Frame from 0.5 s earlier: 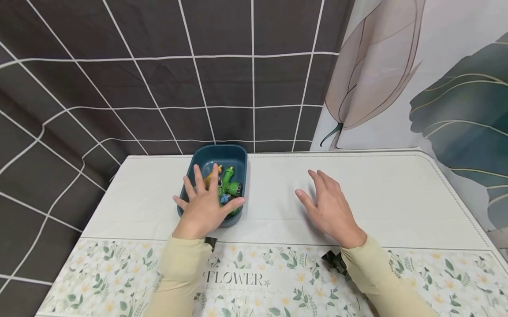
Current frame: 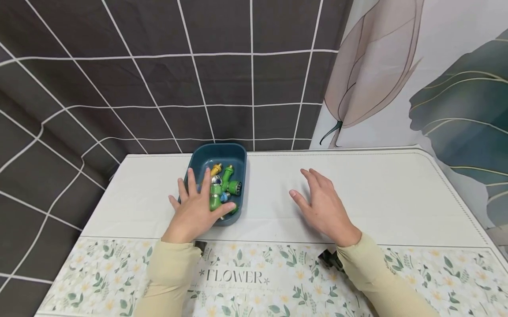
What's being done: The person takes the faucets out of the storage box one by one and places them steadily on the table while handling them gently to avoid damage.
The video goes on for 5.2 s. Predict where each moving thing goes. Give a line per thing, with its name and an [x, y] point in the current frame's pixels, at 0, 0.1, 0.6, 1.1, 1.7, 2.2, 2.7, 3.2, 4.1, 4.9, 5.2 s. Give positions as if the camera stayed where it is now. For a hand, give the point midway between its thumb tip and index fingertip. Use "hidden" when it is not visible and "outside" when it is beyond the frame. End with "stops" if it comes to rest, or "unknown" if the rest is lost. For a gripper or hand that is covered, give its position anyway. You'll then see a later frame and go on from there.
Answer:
left hand: [222, 186] [221, 187] [210, 192] [203, 198] stops
right hand: [302, 182] [300, 181] [291, 182] [281, 183] [263, 183] [251, 182] [235, 188] [222, 192] [212, 200] stops

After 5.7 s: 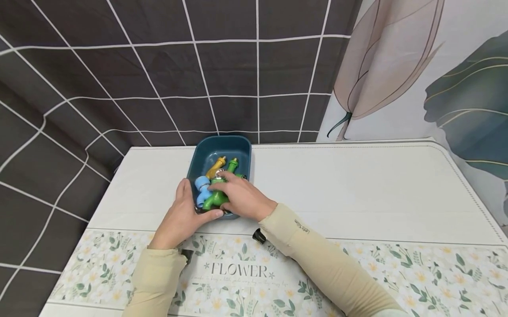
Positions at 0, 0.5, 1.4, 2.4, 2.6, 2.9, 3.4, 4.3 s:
green faucet with brass thread: [218, 196] [217, 194] [219, 187] [224, 178] [226, 176] [233, 172] [244, 165] [263, 161]
right hand: [216, 198] [215, 195] [217, 189] [223, 180] [225, 178] [232, 173] [243, 166] [262, 162]

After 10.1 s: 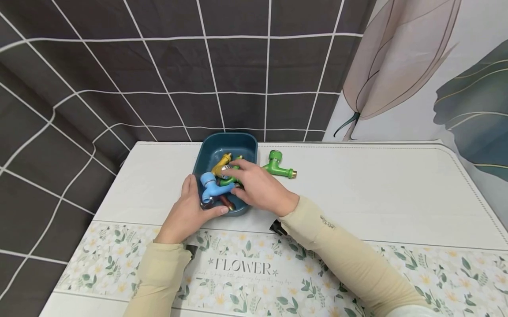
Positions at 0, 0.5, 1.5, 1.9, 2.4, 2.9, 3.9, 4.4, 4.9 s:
right hand: [228, 183] [224, 191] [219, 198] [218, 196] [215, 193] stops

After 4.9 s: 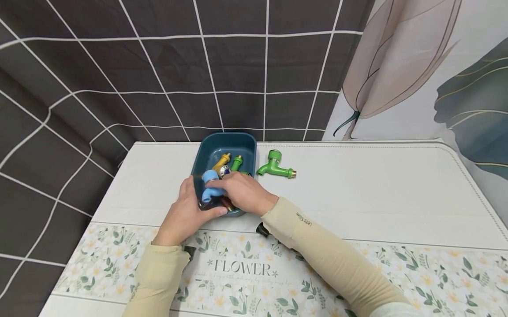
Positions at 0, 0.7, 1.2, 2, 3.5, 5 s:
light blue faucet: [212, 187] [211, 187] [211, 186] [211, 183] [230, 175] [262, 169]
right hand: [214, 191] [215, 191] [215, 190] [216, 187] [237, 180] [270, 174]

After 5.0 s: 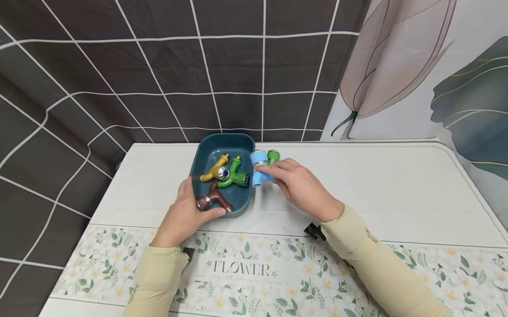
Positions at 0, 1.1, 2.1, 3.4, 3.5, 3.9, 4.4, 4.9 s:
light blue faucet: [260, 170] [283, 170] [302, 167] [309, 167] stops
right hand: [268, 174] [289, 176] [308, 171] [318, 168] stops

